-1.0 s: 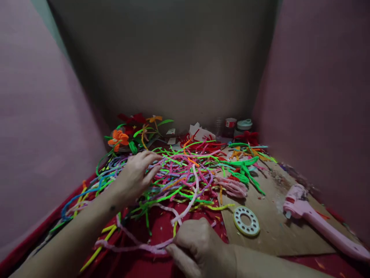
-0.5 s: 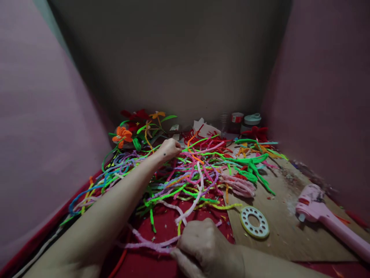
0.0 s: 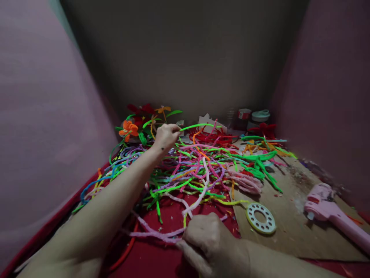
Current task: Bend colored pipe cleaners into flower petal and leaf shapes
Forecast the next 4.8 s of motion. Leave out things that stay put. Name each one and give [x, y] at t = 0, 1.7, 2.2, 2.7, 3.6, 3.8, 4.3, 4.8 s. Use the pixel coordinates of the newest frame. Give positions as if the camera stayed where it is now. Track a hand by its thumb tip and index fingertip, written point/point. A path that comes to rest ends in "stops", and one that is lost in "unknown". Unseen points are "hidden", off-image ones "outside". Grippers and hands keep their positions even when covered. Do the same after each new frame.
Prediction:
pair of bright green pipe cleaners: [194, 126] [172, 129] [154, 123] [110, 109] [245, 172] [239, 171] [220, 169] [215, 175]
left hand: [181, 134]/[182, 132] [163, 137]/[163, 138] unknown
right hand: [183, 246]/[193, 258] [184, 234]/[189, 249] [182, 239]/[193, 251] [186, 226]/[197, 242] [214, 183]/[211, 194] [213, 187]/[207, 187] [228, 164]/[227, 169] [220, 172]/[216, 175]

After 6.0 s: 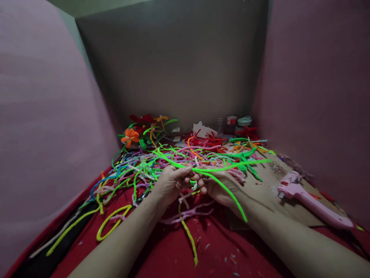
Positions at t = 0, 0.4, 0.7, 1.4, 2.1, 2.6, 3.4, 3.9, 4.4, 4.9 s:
pair of bright green pipe cleaners: [194, 170] [195, 176] [197, 178] [197, 165] [195, 172] [197, 174] [197, 176] [196, 176] [194, 176] [192, 175]
left hand: [193, 168]/[193, 173] [195, 170]/[194, 168] [199, 175]/[197, 171] [195, 173]/[195, 169] [194, 172]/[192, 171] [196, 178]/[196, 176] [199, 176]/[198, 184] [197, 178]/[194, 186] [193, 178]/[193, 182] [189, 175]/[185, 183]
right hand: [201, 171]/[196, 173] [198, 179]/[197, 173] [197, 178]/[197, 172] [202, 171]/[201, 169] [197, 177]/[196, 173] [198, 177]/[200, 180] [197, 177]/[199, 180] [195, 178]/[197, 177] [195, 180]/[188, 174] [194, 177]/[186, 176]

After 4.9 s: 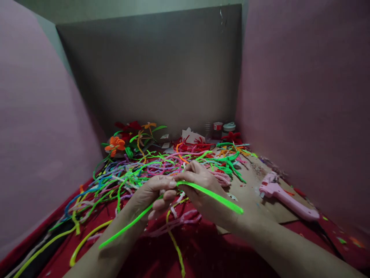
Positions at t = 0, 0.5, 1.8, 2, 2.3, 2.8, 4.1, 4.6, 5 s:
pair of bright green pipe cleaners: [178, 183] [176, 179] [173, 187] [160, 175] [130, 164] [132, 166] [156, 172] [170, 175] [162, 178]
lilac pipe cleaners: [176, 222] [176, 222] [176, 222] [176, 222] [128, 273] [150, 276] [163, 236] stops
left hand: [175, 183]/[171, 191] [171, 176]/[171, 187] [178, 180]/[175, 185] [160, 168]/[157, 169] [129, 157]/[123, 161] [132, 158]/[126, 163] [157, 165]/[156, 167] [171, 174]/[171, 177] [166, 169]/[161, 177]
right hand: [179, 184]/[172, 184] [178, 183]/[175, 189] [172, 188]/[182, 197] [169, 188]/[169, 190] outside [134, 263]/[133, 252] [154, 176]/[155, 181] [167, 178]/[176, 184] [170, 198]/[169, 196]

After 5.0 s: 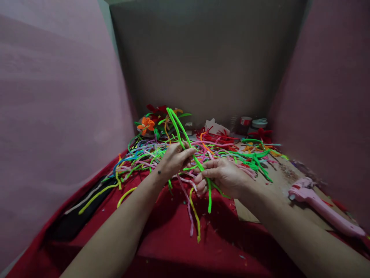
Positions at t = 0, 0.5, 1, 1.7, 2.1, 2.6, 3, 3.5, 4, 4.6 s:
pair of bright green pipe cleaners: [194, 158] [191, 160] [185, 154] [186, 158] [199, 162] [204, 162] [207, 165] [209, 163] [210, 161] [209, 166]
left hand: [198, 150]/[192, 157] [198, 152]/[193, 155] [190, 147]/[187, 151] [193, 147]/[189, 155] [204, 155]/[197, 162] [204, 162]/[202, 160] [208, 159]/[204, 163] [209, 160]/[207, 165] [205, 154]/[209, 155] [205, 165]/[201, 171]
right hand: [200, 175]/[199, 174] [198, 183]/[196, 179] [196, 182]/[200, 184] [197, 185]/[198, 200] [194, 162]/[195, 166] [204, 164]/[205, 169] [206, 168]/[207, 172] [210, 165]/[212, 168] [210, 166]/[215, 169] [210, 166]/[218, 174]

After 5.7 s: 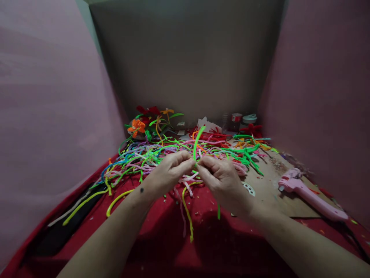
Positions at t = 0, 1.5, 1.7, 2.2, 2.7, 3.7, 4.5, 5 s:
pair of bright green pipe cleaners: [195, 162] [180, 156] [180, 160] [192, 172] [199, 182] [200, 172] [200, 184] [201, 178]
left hand: [197, 162]/[191, 171] [173, 147]/[173, 150] [173, 148]/[172, 152] [189, 160]/[185, 166] [193, 163]/[188, 168] [189, 154]/[186, 161] [190, 158]/[189, 164] [195, 156]/[188, 165]
right hand: [198, 165]/[207, 179] [189, 173]/[190, 180] [186, 181]/[188, 192] [198, 160]/[195, 155] [192, 165]/[188, 171] [193, 160]/[184, 165] [189, 174]/[191, 179] [192, 172]/[194, 175]

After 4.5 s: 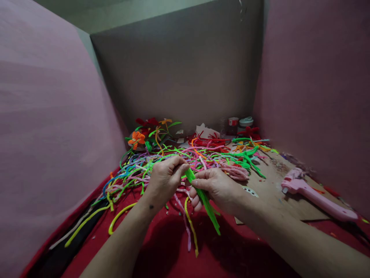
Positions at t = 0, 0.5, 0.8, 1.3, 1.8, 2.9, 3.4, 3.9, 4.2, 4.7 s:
pair of bright green pipe cleaners: [201, 193] [202, 186] [195, 183] [195, 180] [195, 180] [188, 171] [190, 170] [201, 180] [203, 181] [202, 169]
left hand: [189, 166]/[188, 172] [194, 164]/[188, 173] [190, 162]/[179, 174] [199, 171]/[194, 178] [198, 172]/[192, 179] [194, 166]/[180, 177] [192, 162]/[181, 174] [203, 184]/[205, 182] [201, 185]/[201, 188] [196, 174]/[199, 176]
right hand: [189, 183]/[191, 188] [192, 181]/[194, 183] [192, 186]/[191, 191] [196, 184]/[190, 185] [197, 183]/[196, 190] [193, 185]/[193, 191] [198, 181]/[201, 187] [206, 187]/[210, 193] [205, 186]/[210, 192] [205, 173]/[205, 174]

